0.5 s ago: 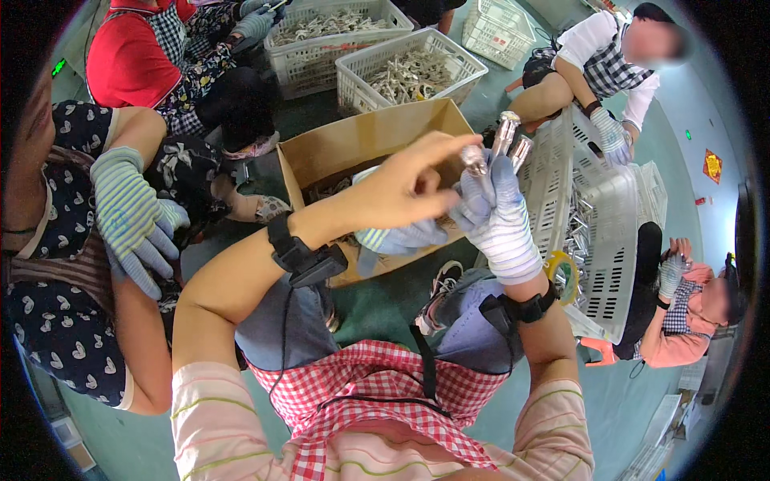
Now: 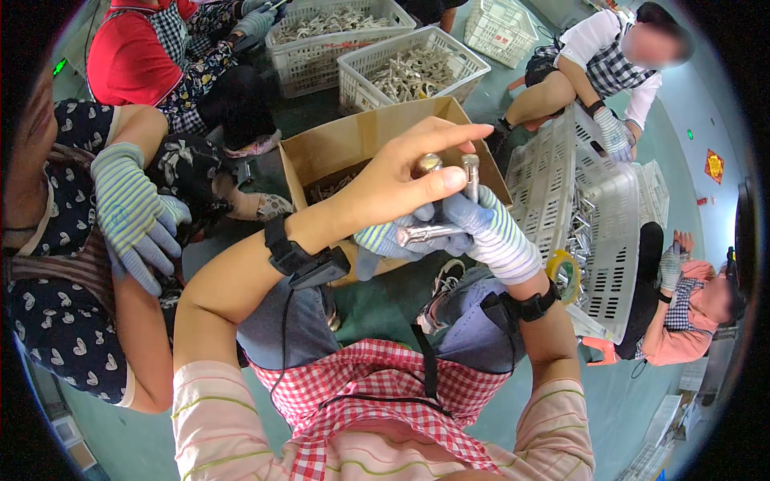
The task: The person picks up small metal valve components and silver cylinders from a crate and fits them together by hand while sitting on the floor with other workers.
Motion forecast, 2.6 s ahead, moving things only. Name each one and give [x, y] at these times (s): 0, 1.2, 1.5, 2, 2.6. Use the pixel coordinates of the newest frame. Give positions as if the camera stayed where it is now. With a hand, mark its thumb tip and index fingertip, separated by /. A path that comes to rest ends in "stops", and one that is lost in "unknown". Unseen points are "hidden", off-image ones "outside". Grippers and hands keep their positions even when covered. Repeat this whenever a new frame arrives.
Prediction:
bunch of silver metal valve parts: [448, 196] [449, 207] [462, 198] [466, 188] [450, 239]
left hand: [463, 172]/[484, 128] [473, 198]/[497, 181] [479, 218]/[496, 153] [476, 223]/[491, 163] [459, 163]/[493, 170]
right hand: [451, 193]/[429, 201] [447, 205]/[437, 185] [448, 205]/[438, 185] [449, 201]/[436, 181] [457, 232]/[422, 221]

